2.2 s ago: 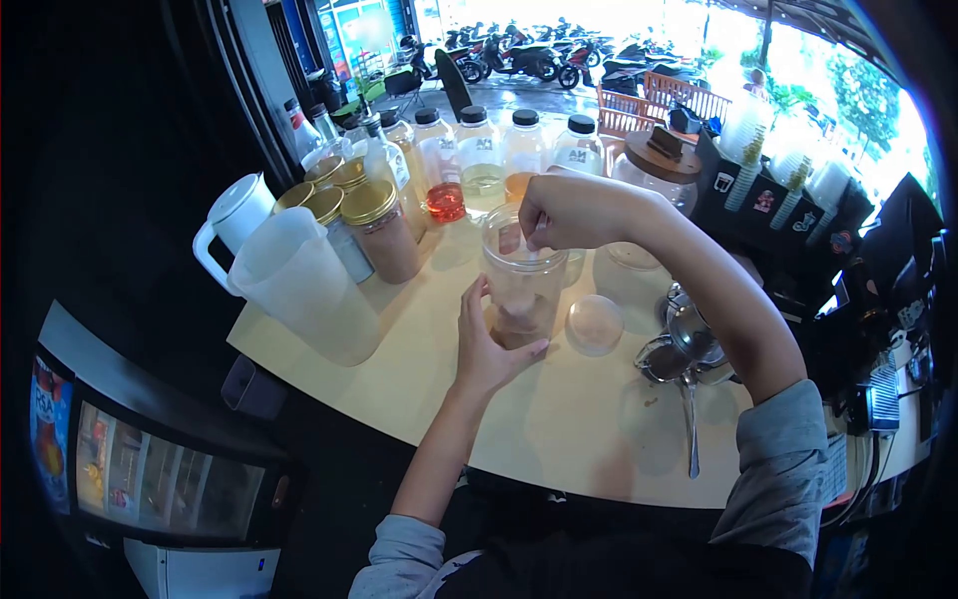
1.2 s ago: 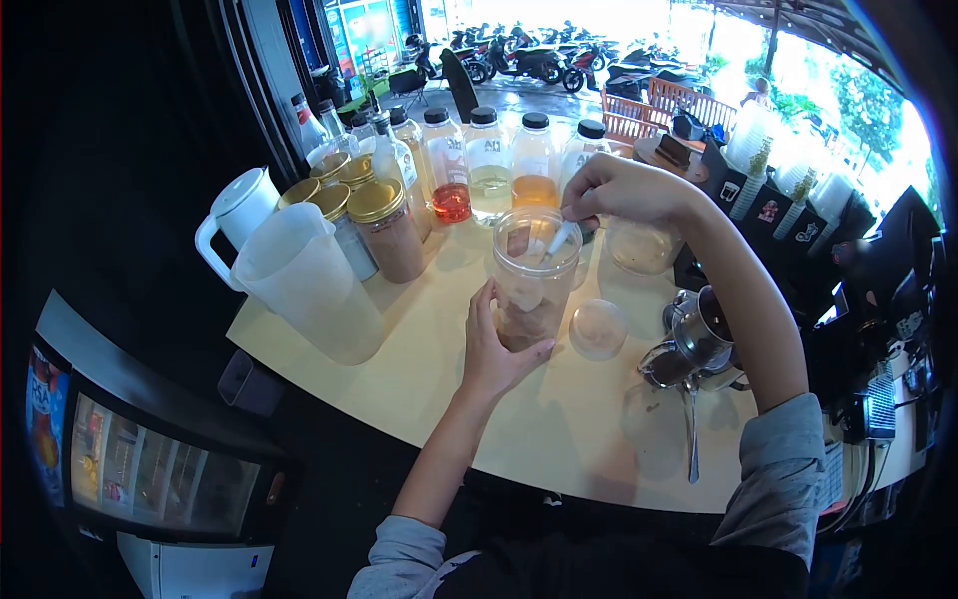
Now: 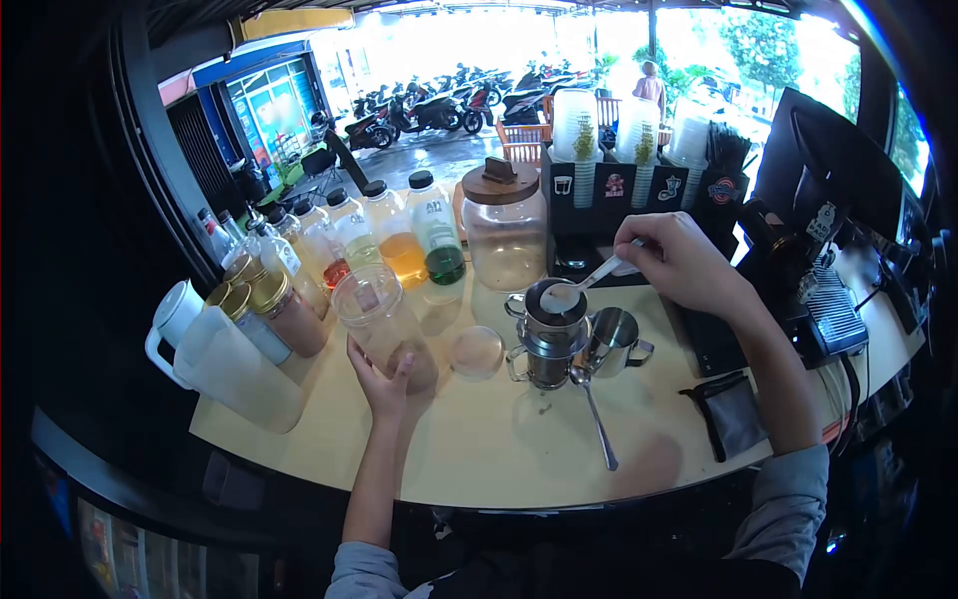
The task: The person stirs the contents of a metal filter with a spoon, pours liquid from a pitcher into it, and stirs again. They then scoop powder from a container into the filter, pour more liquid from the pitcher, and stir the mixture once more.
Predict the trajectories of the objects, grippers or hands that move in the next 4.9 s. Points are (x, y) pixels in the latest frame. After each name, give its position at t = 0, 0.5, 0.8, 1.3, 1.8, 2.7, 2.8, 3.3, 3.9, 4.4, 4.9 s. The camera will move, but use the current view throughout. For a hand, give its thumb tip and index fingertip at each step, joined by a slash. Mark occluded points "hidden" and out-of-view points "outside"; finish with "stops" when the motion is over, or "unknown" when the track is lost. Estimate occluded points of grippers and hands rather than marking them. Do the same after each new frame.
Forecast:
white plastic spoon: (590, 280) (463, 219) (387, 292) (394, 318) (402, 343) stops
small steel pitcher: (614, 338) (614, 338) (614, 338) (614, 338) (614, 338) (616, 337) (623, 331) (605, 263) (589, 255) stops
left hand: (412, 355)/(357, 326) (419, 363)/(360, 331) (422, 362)/(356, 328) (400, 362)/(346, 335) (525, 352)/(486, 308) (557, 349)/(504, 292) (557, 348)/(505, 291) (544, 343)/(518, 296) stops
right hand: (627, 250)/(628, 250) (505, 185)/(507, 184) (374, 265)/(382, 259) (423, 258)/(426, 245) (640, 314)/(645, 298) (641, 339)/(640, 354) (651, 327)/(650, 343) (629, 239)/(651, 248) (593, 238)/(624, 236) stops

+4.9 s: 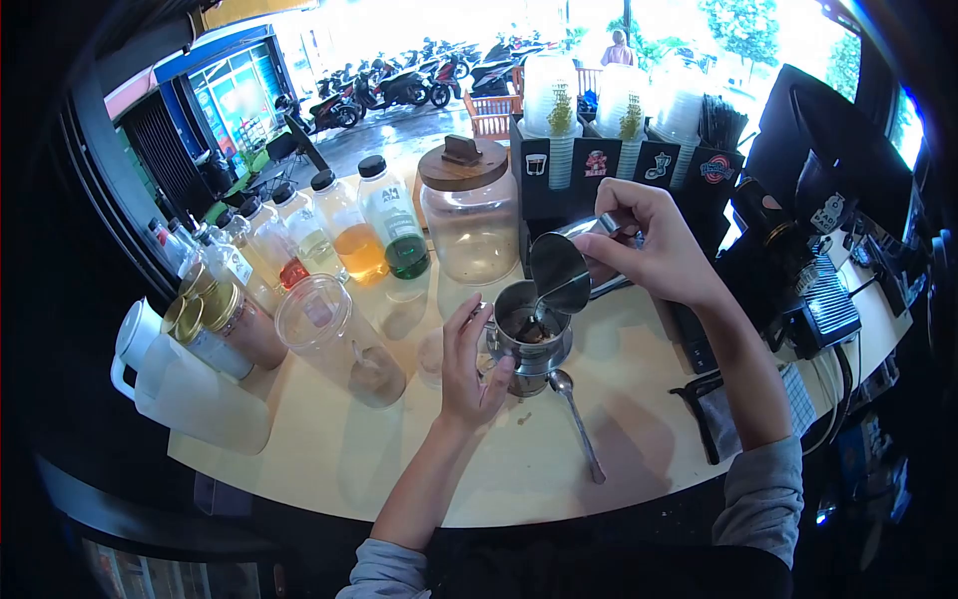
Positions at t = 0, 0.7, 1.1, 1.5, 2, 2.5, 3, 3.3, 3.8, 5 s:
small steel pitcher: (575, 267) (575, 259) (581, 255) (615, 264) (602, 327) (608, 269) (589, 276) (578, 276) (577, 275) (573, 267)
right hand: (577, 239)/(617, 235) (580, 229)/(624, 224) (588, 226)/(630, 221) (638, 225)/(661, 242) (632, 303)/(645, 316) (638, 238)/(663, 248) (600, 246)/(634, 245) (587, 254)/(622, 244) (583, 252)/(618, 245) (575, 243)/(612, 235)

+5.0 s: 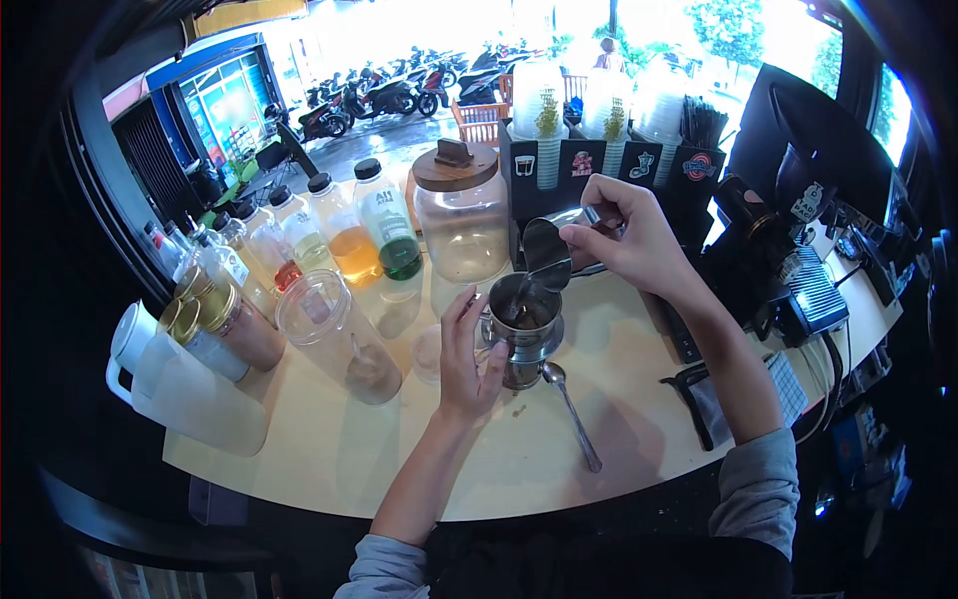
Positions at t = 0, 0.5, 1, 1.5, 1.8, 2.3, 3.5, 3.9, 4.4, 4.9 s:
small steel pitcher: (563, 250) (614, 297) (597, 335) (585, 338) stops
long metal spoon: (573, 416) (573, 416) (573, 416) (577, 415) (589, 396) (594, 283) (569, 292) (576, 302) (580, 315) (585, 320)
left hand: (504, 342)/(482, 295) (505, 342)/(482, 295) (504, 342)/(481, 295) (503, 342)/(481, 295) (503, 341)/(481, 295) (525, 349)/(481, 294) (529, 350)/(481, 292) (534, 348)/(503, 282) (527, 355)/(503, 282) (525, 361)/(505, 282)
right hand: (564, 232)/(598, 224) (642, 264)/(657, 275) (623, 319)/(629, 328) (593, 428)/(579, 423) (602, 422)/(597, 417) (600, 288)/(596, 284) (568, 302)/(559, 291) (579, 312)/(570, 298) (572, 324)/(558, 306) (573, 329)/(559, 317)

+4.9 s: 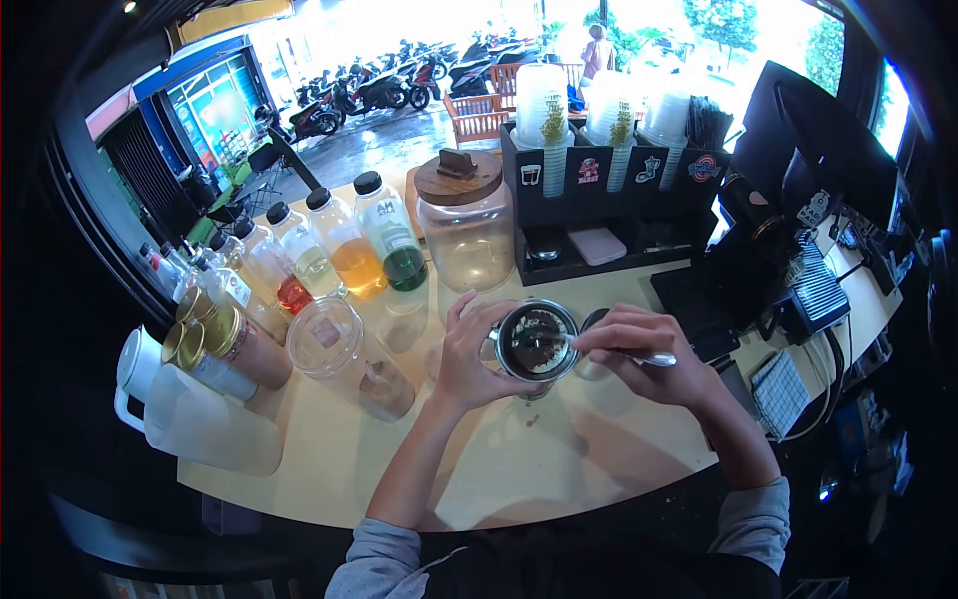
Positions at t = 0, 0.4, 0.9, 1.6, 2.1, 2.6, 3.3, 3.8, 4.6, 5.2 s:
long metal spoon: (602, 349) (606, 342) (611, 346) (600, 358) (592, 359) (612, 344) (626, 347) (631, 335) (599, 330) (567, 295)
metal drip coffee filter: (536, 341) (535, 341) (536, 341) (536, 335) (537, 329) (537, 316) (537, 318) (537, 319) (538, 335) (540, 338)
left hand: (540, 380)/(519, 305) (537, 379)/(522, 304) (537, 379)/(522, 303) (545, 367)/(521, 298) (549, 362)/(520, 295) (545, 350)/(519, 281) unknown
right hand: (590, 357)/(577, 345) (599, 347)/(586, 346) (600, 347)/(588, 348) (589, 367)/(581, 346) (586, 369)/(581, 347) (589, 342)/(579, 328) (602, 345)/(587, 344) (601, 334)/(590, 337) (578, 330)/(572, 324) (621, 311)/(625, 292)

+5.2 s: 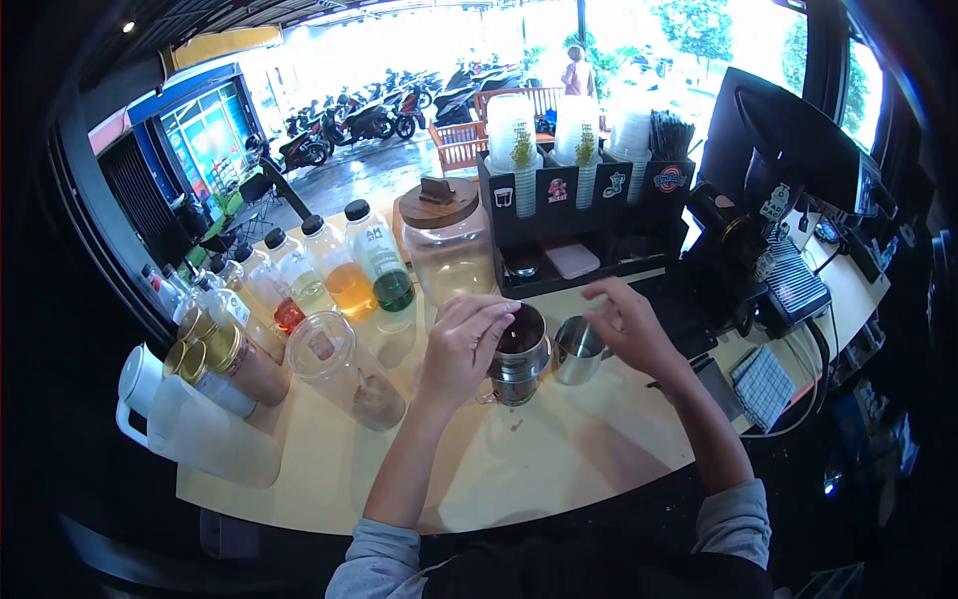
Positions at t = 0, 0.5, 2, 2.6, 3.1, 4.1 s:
small steel pitcher: (578, 349) (579, 349) (525, 275) (524, 276) (520, 276) (546, 277)
long metal spoon: (524, 294) (501, 274) (460, 285) (461, 287) (466, 288) (472, 288)
left hand: (510, 322)/(515, 311) (504, 298)/(495, 291) (463, 279)/(446, 280) (468, 280)/(448, 282) (469, 285)/(451, 287) (482, 287)/(463, 290)
right hand: (587, 312)/(590, 295) (604, 347)/(602, 355) (542, 266)/(572, 254) (540, 269)/(568, 253) (534, 269)/(566, 253) (562, 268)/(597, 254)

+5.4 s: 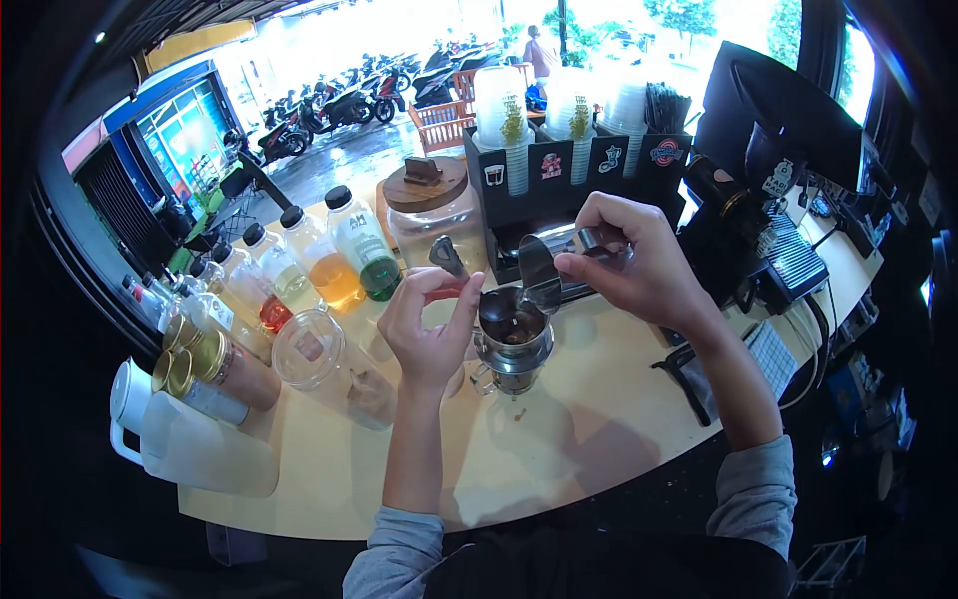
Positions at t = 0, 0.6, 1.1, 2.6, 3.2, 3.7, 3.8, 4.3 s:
small steel pitcher: (555, 267) (599, 285) (591, 341) (599, 370) stops
long metal spoon: (470, 280) (475, 284) (494, 287) (554, 328) (572, 334) (580, 329) (586, 322) (594, 321)
left hand: (478, 278)/(454, 281) (483, 283)/(462, 280) (502, 290)/(483, 285) (531, 359)/(499, 291) (523, 361)/(500, 286) (519, 362)/(507, 287) stops
right hand: (563, 261)/(597, 240) (615, 266)/(633, 267) (619, 328)/(626, 333) (569, 356)/(564, 344) (600, 346)/(593, 344) (631, 305)/(614, 313) (630, 301)/(610, 311) (638, 296)/(612, 310)

